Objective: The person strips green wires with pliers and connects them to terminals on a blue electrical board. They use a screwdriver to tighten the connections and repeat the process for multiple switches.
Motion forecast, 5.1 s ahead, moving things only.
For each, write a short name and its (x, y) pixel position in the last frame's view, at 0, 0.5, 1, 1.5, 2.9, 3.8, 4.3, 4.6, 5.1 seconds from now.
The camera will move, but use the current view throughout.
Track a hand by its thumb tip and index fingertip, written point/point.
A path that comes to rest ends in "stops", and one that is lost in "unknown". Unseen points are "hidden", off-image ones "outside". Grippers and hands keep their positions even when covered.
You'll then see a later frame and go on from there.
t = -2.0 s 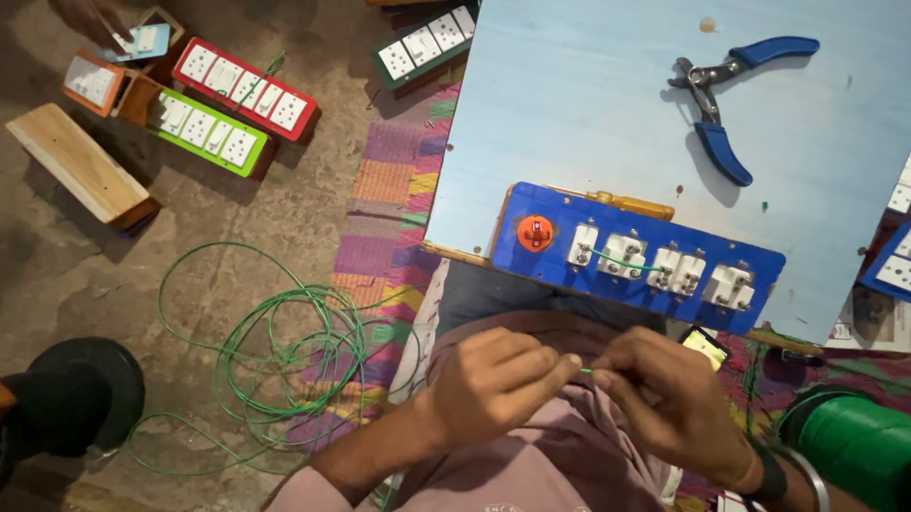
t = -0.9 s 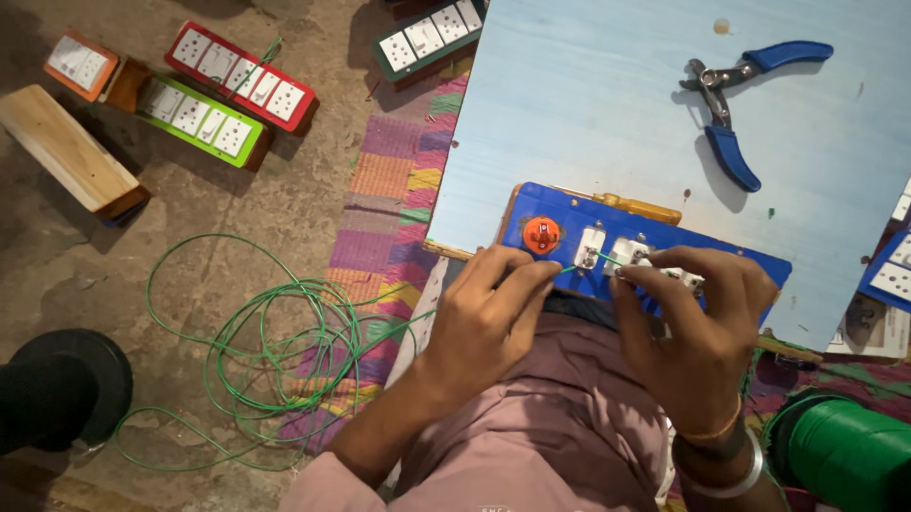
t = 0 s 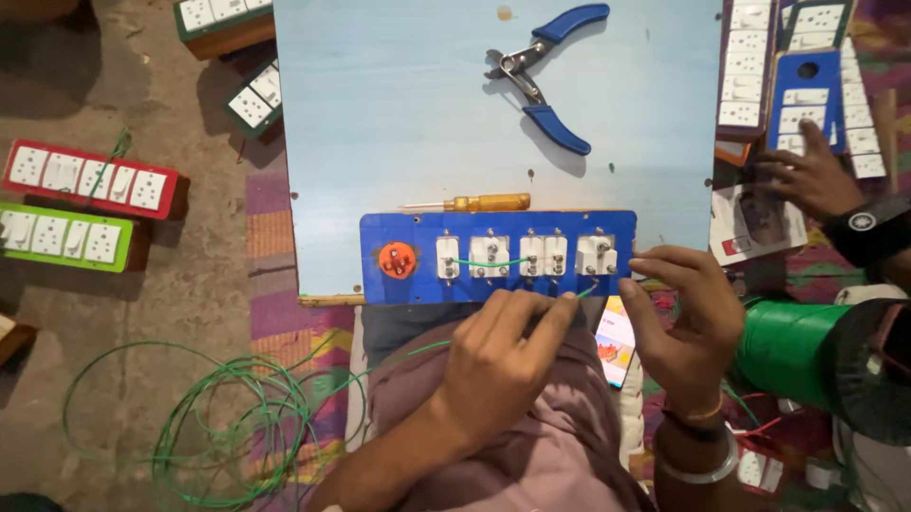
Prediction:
long coiled green wire: (249, 420) (251, 419) (241, 415) (243, 417) (240, 419) (277, 382) (281, 384) (278, 388) (280, 393)
left hand: (550, 326)/(568, 293) (545, 316)/(559, 279) (549, 311)/(558, 279) (558, 305)/(564, 276) (567, 294)/(563, 274) (552, 291)/(561, 273) (556, 298)/(562, 287) stops
right hand: (624, 281)/(639, 261) (586, 276)/(595, 262) (592, 281)/(598, 265) (592, 280)/(598, 263) (595, 274)/(601, 262) (581, 265)/(603, 264) (579, 267)/(606, 268) (588, 266)/(602, 264) (576, 257)/(608, 262)

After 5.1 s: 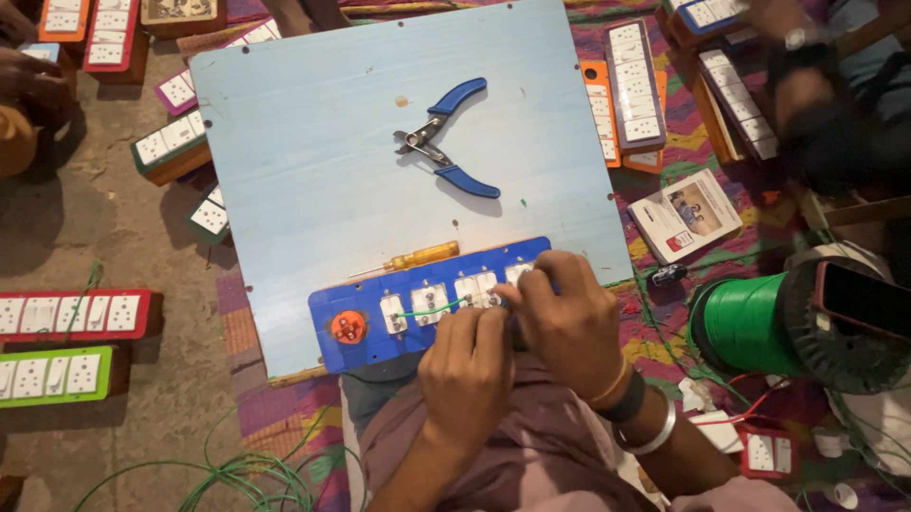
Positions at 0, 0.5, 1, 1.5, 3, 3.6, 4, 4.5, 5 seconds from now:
long coiled green wire: (249, 476) (219, 511) outside outside outside (228, 506) outside outside outside
yellow-handled screwdriver: (408, 260) (408, 260) (398, 272) (478, 241) (569, 321) (569, 349) (564, 341) (576, 306) (566, 317)
left hand: (500, 327)/(500, 314) (519, 327)/(506, 310) (523, 319)/(525, 305) (518, 317)/(523, 299) (518, 312)/(517, 296) (517, 319)/(519, 296) (519, 318)/(523, 298) stops
right hand: (506, 289)/(533, 288) (484, 201)/(486, 178) (405, 275)/(411, 252) (493, 259)/(483, 215) (557, 321)/(576, 317) (551, 334)/(564, 326) (550, 311)/(574, 320) (601, 300)/(627, 259) (584, 325)/(593, 315)

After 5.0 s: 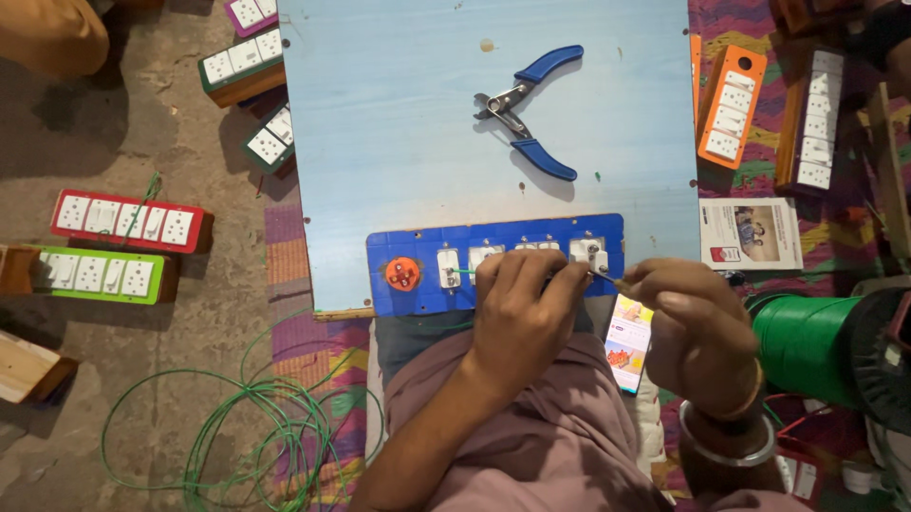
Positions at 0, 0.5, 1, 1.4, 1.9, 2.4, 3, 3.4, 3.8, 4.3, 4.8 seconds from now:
long coiled green wire: (266, 427) (263, 425) (262, 425) (262, 425) (262, 423) (247, 421) (263, 419) (270, 417) (271, 416) (286, 406) (271, 431)
yellow-handled screwdriver: (641, 292) (629, 289) (625, 288) (615, 282) (611, 281) (608, 269) (616, 255) (608, 265) (627, 262) (659, 258) (699, 253)
left hand: (587, 281)/(584, 266) (585, 281)/(584, 267) (585, 279)/(584, 266) (585, 280)/(585, 266) (581, 280)/(583, 266) (577, 283)/(587, 262) (586, 272)/(586, 255) (588, 272)/(588, 257) (576, 278)/(581, 263) (573, 279)/(577, 261) (557, 308)/(555, 284)
right hand: (658, 303)/(676, 292) (649, 312)/(664, 312) (640, 314)/(660, 316) (633, 306)/(650, 309) (631, 309)/(646, 312) (711, 286)/(652, 307) (719, 230)/(686, 268) (716, 269)/(684, 300) (680, 281)/(651, 300) (678, 268)/(640, 301) (777, 171)/(724, 158)

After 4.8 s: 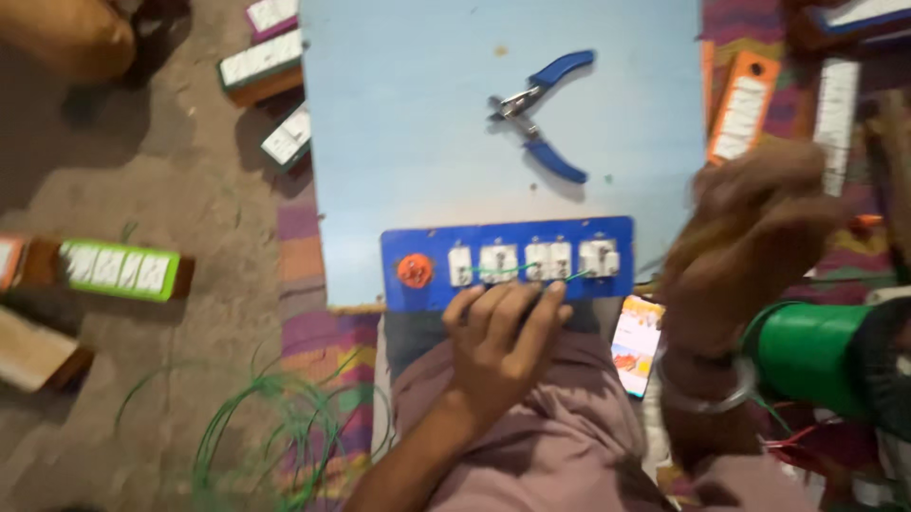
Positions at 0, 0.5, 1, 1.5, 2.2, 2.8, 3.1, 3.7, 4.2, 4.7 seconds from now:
long coiled green wire: (273, 427) (242, 445) (237, 443) (238, 440) (253, 438) (248, 439) (245, 438) (258, 439) (259, 441) (258, 429)
yellow-handled screwdriver: (690, 246) (472, 219) stops
blue-handled wire stripper pliers: (530, 114) (501, 111) (627, 46) (762, 59) (566, 330) (565, 362) (558, 364) (625, 385) (654, 306) (606, 321)
short green wire piece: hidden hidden hidden hidden hidden (555, 277) (555, 277) (555, 277) (566, 279) (589, 271)
left hand: (556, 305)/(554, 280) (492, 335)/(501, 305) (502, 308)/(505, 288) (507, 307)/(519, 281) (537, 304)/(532, 271) (518, 327)/(522, 311) (519, 328)/(526, 315) (559, 352)/(512, 360) (555, 294)/(553, 282) (580, 289)/(567, 283)
right hand: (771, 163)/(719, 151) (515, 151)/(502, 68) (612, 70)/(610, 28) (829, 94)/(741, 70) (576, 370)/(546, 314) (540, 400)/(549, 308) (538, 392)/(548, 316) (633, 412)/(628, 333) (617, 354)/(662, 260) (583, 352)/(609, 268)

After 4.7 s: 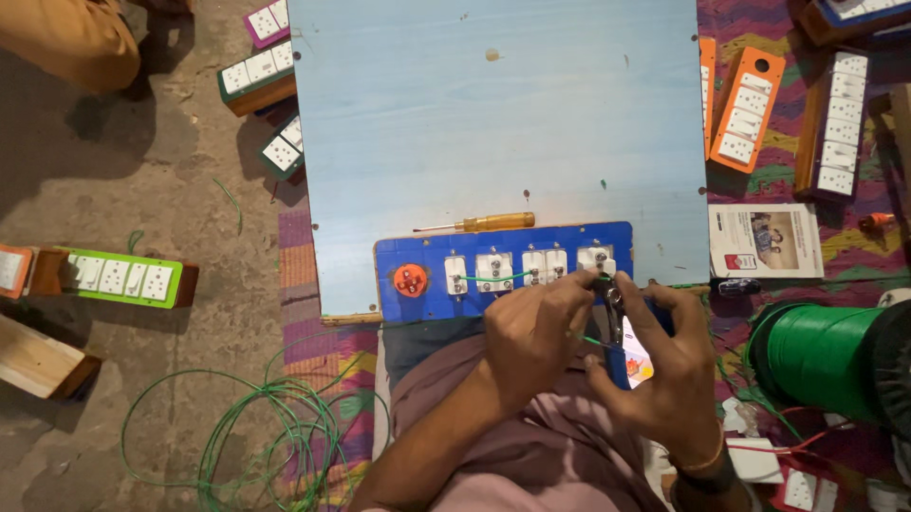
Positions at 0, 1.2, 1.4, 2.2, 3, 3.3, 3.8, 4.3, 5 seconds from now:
long coiled green wire: (273, 430) (252, 450) (267, 427) (326, 409) (351, 397) (374, 391) (413, 380) (420, 378) (411, 381)
blue-handled wire stripper pliers: (618, 327) (692, 129) (587, 111) (600, 168) stops
short green wire piece: (599, 277) (588, 285) (581, 283) (574, 286) (571, 282) (574, 278) (568, 273) (575, 270) (576, 275)
left hand: (590, 295)/(577, 290) (587, 299)/(587, 279) (576, 307)/(576, 291) (557, 292)/(553, 280) (557, 291)/(557, 278) (555, 292)/(556, 276) (559, 281)/(546, 280) (570, 279)/(556, 271) (566, 281)/(545, 284)
right hand: (594, 357)/(621, 274) (629, 198)/(678, 111) (581, 158)/(586, 105) (575, 291)/(587, 283) (565, 292)/(578, 280) (567, 292)/(581, 280) (568, 291)/(578, 276) (572, 293)/(582, 277) (583, 290)/(584, 276)

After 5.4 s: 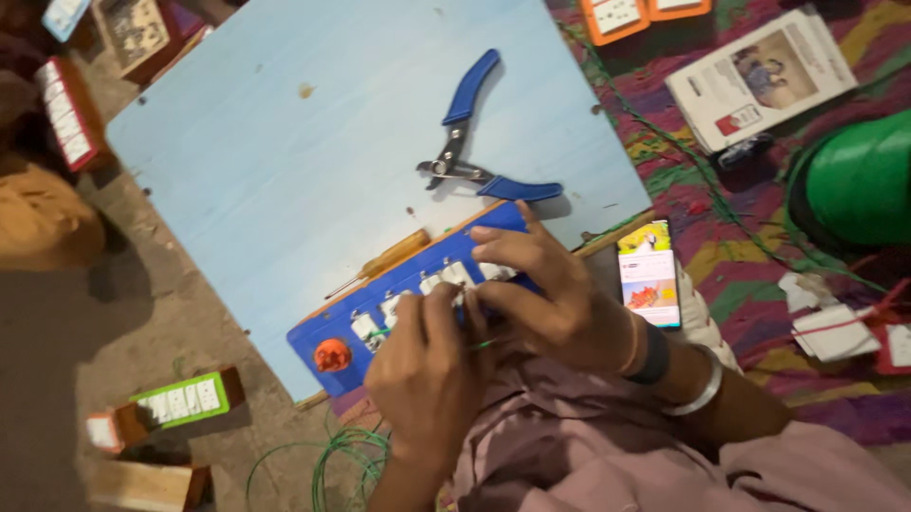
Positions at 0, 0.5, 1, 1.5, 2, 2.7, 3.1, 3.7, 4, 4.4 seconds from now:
long coiled green wire: (342, 466) (360, 454) (335, 475) (314, 496) (313, 500) (312, 506) outside outside outside outside
yellow-handled screwdriver: (383, 262) (383, 262) (383, 262) (383, 262) (383, 262) (383, 262) (383, 262) (392, 264) (390, 266) (495, 335)
short green wire piece: (468, 292) (470, 295) (471, 290) (474, 294) (478, 295) (484, 295) (497, 286) (490, 305) (479, 303) (481, 306)
left hand: (467, 297)/(451, 304) (466, 299)/(452, 300) (462, 311)/(452, 290) (468, 313)/(457, 295) (471, 310)/(461, 293) (477, 310)/(464, 297) (474, 324)/(470, 296) (467, 333)/(464, 317) (462, 326)/(460, 317) (466, 326)/(461, 305)
right hand: (497, 299)/(485, 285) (492, 294)/(484, 284) (494, 293)/(486, 288) (494, 294)/(487, 280) (496, 294)/(496, 286) (507, 296)/(499, 282) (500, 268)/(488, 248) (424, 256)/(426, 232) (440, 271)/(424, 224) (543, 309)/(538, 271)

